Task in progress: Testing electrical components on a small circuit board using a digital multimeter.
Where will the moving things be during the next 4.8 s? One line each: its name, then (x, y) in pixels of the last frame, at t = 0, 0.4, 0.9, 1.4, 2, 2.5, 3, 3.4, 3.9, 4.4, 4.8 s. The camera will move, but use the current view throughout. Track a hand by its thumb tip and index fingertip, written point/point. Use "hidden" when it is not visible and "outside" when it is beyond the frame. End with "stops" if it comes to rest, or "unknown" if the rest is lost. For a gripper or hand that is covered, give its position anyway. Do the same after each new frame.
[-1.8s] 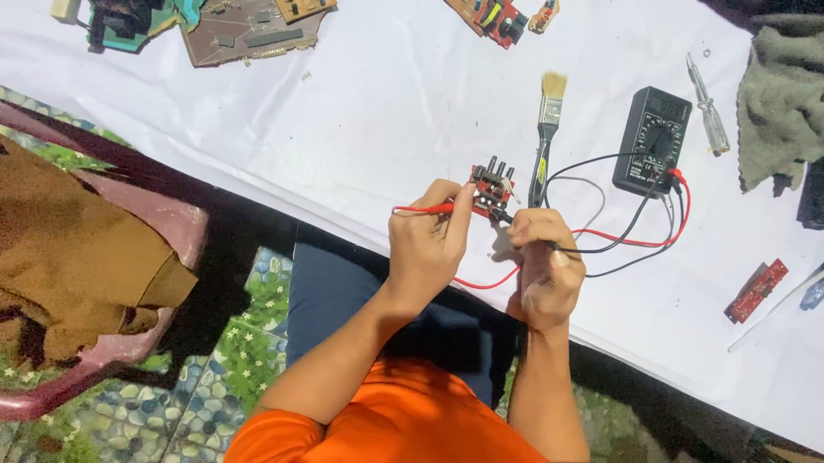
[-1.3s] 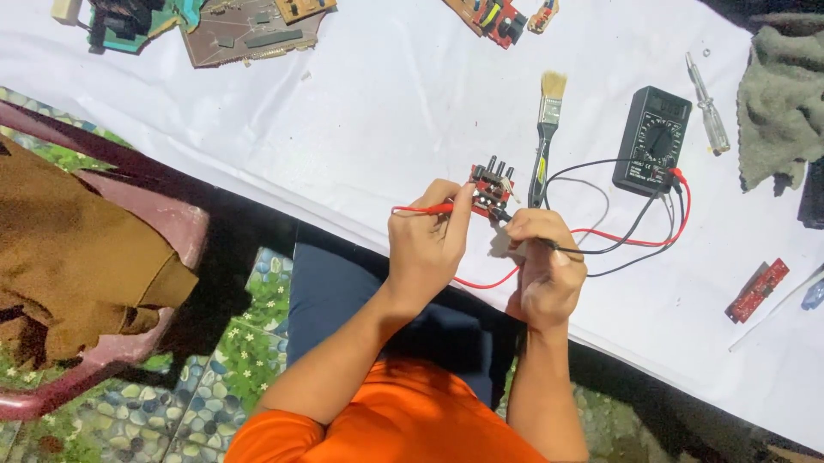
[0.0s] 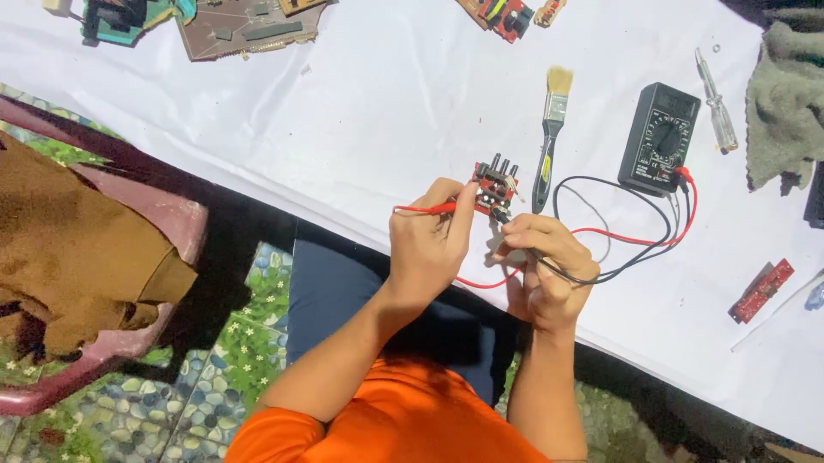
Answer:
black multimeter probe: (519, 239) (516, 239) (516, 237) (535, 224) (540, 230) (535, 233) (537, 240) (541, 244) (537, 241) stops
left hand: (470, 189)/(473, 198) (469, 191)/(472, 200) (468, 190)/(472, 203) (469, 189)/(472, 203) (469, 189)/(470, 198) (473, 189)/(473, 204) (473, 198)/(471, 211) (473, 202)/(470, 215) (473, 200)/(471, 209) stops
right hand: (539, 275)/(508, 247) (541, 265)/(505, 246) (539, 260)/(506, 236) (530, 220)/(520, 211) (554, 222)/(531, 220) (539, 222)/(520, 223) (539, 229)/(520, 229) (544, 234)/(525, 232) (540, 232)/(520, 229) stops

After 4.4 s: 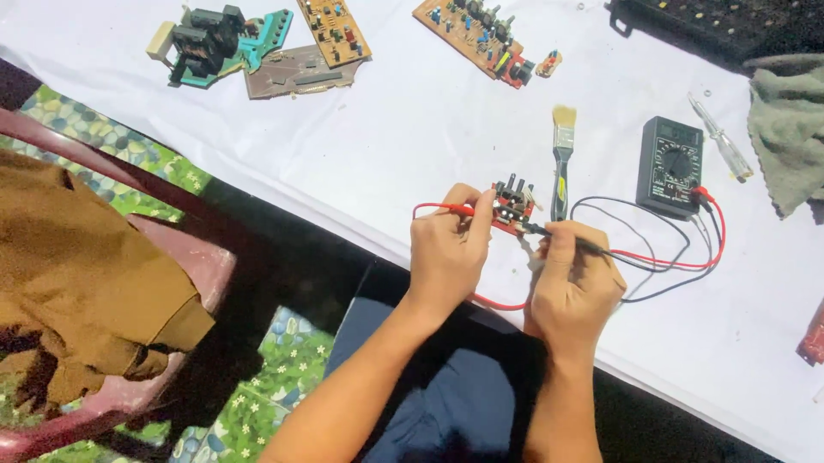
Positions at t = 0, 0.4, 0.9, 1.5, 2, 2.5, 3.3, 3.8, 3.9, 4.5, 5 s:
red multimeter probe: (463, 211) (465, 212) (462, 214) (460, 216) (456, 223) (460, 216) (459, 219) (460, 220) (459, 222) (466, 228) (466, 228)
black multimeter probe: (564, 238) (558, 237) (562, 236) (557, 241) (560, 239) (550, 243) (548, 246) (549, 246) (547, 245) (559, 239) (550, 238)
left hand: (491, 198)/(490, 210) (492, 197)/(491, 210) (491, 195)/(492, 208) (486, 196)/(492, 210) (483, 200)/(488, 217) (482, 198)/(479, 227) (482, 201)/(474, 240) (483, 202)/(477, 236) (483, 204)/(477, 235) (493, 204)/(495, 228) (490, 203)/(493, 231)
right hand: (567, 226)/(547, 230) (562, 224)/(543, 227) (565, 224)/(545, 227) (561, 228)/(540, 236) (562, 226)/(541, 231) (549, 235)/(532, 234) (548, 236)/(530, 235) (547, 235)/(531, 238) (544, 236)/(528, 237) (564, 228)/(544, 230) (544, 228)/(528, 230)

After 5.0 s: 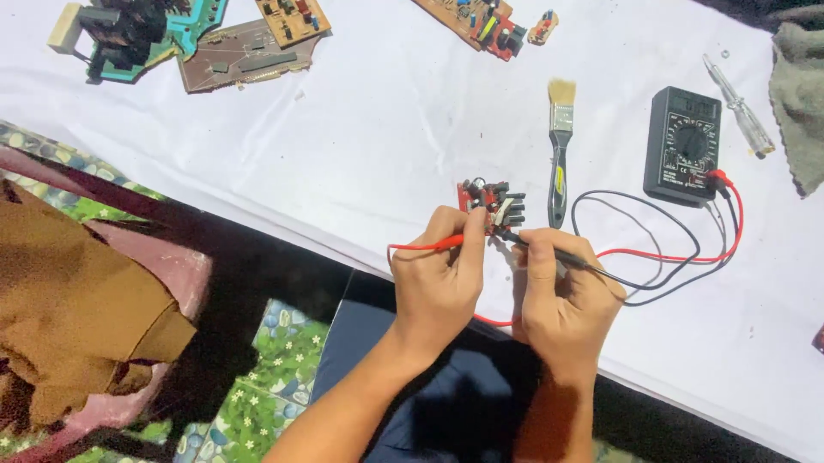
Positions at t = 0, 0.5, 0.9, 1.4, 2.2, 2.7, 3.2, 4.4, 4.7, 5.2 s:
red multimeter probe: (449, 242) (449, 254) (445, 251) (439, 247) (437, 248) (438, 248) (438, 246) (435, 245) (438, 260) (443, 236)
left hand: (475, 211)/(480, 243) (465, 221)/(473, 250) (464, 220)/(473, 249) (462, 217)/(471, 246) (460, 218)/(471, 245) (459, 217)/(468, 246) (460, 217)/(469, 242) (457, 214)/(468, 239) (464, 225)/(471, 247) (476, 207)/(483, 228)

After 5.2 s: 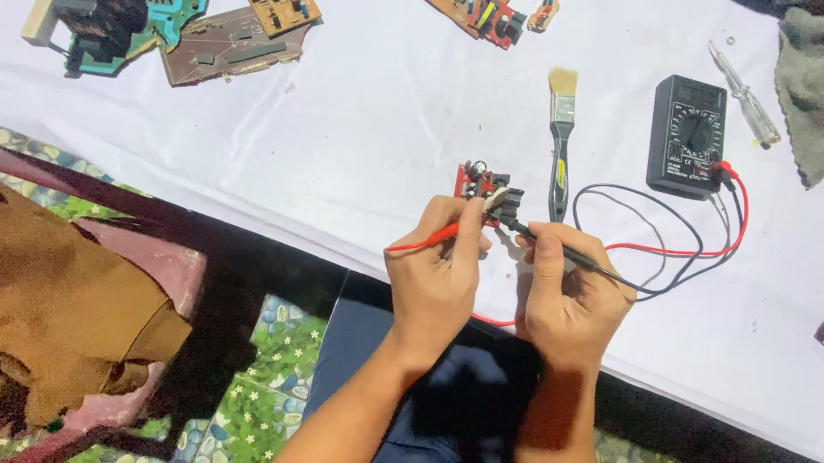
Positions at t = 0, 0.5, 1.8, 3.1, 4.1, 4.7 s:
red multimeter probe: (443, 234) (414, 245) (423, 209) (417, 222) (449, 234) (445, 235)
black multimeter probe: (551, 244) (563, 257) (558, 254) (576, 260) (559, 244) (537, 248)
left hand: (477, 204)/(485, 225) (442, 212)/(456, 227) (439, 186)/(452, 200) (430, 192)/(448, 213) (482, 206)/(486, 223) (472, 206)/(482, 225)
right hand: (551, 235)/(534, 232) (563, 249)/(545, 241) (559, 248)/(542, 236) (582, 250)/(557, 244) (562, 232)/(539, 231) (531, 239)/(516, 239)

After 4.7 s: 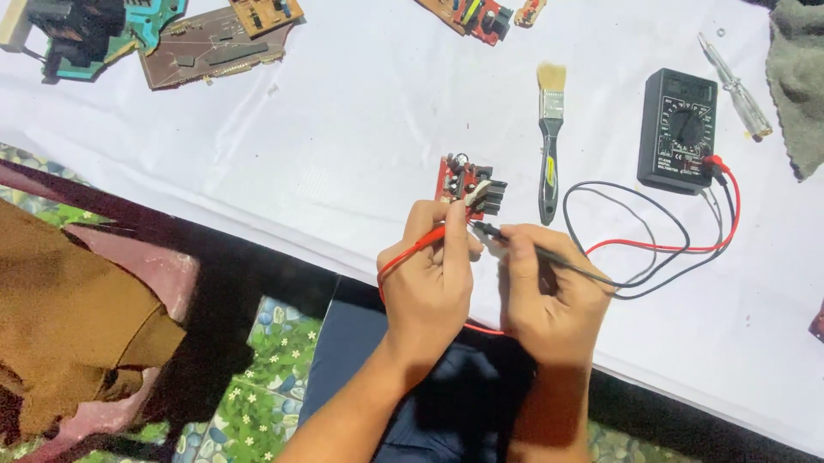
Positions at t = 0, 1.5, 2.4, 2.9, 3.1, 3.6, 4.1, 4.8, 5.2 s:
black multimeter probe: (525, 247) (558, 242) (556, 242) (550, 241) (550, 240) (549, 240) (548, 241) (557, 245) (559, 245)
small red circuit board with black posts: (470, 186) (471, 205) stops
left hand: (457, 207)/(469, 225) (452, 218)/(466, 231) (466, 206)/(475, 231) (473, 202)/(479, 229) (457, 201)/(468, 230) (452, 196)/(462, 232) (467, 199)/(471, 241) (465, 196)/(466, 235) (465, 192)/(466, 235)
right hand: (519, 238)/(504, 239) (563, 232)/(535, 232) (562, 231)/(534, 231) (558, 227)/(532, 229) (558, 227)/(531, 228) (554, 228)/(528, 228) (552, 228)/(529, 226) (560, 231)/(534, 229) (558, 230)/(536, 228)

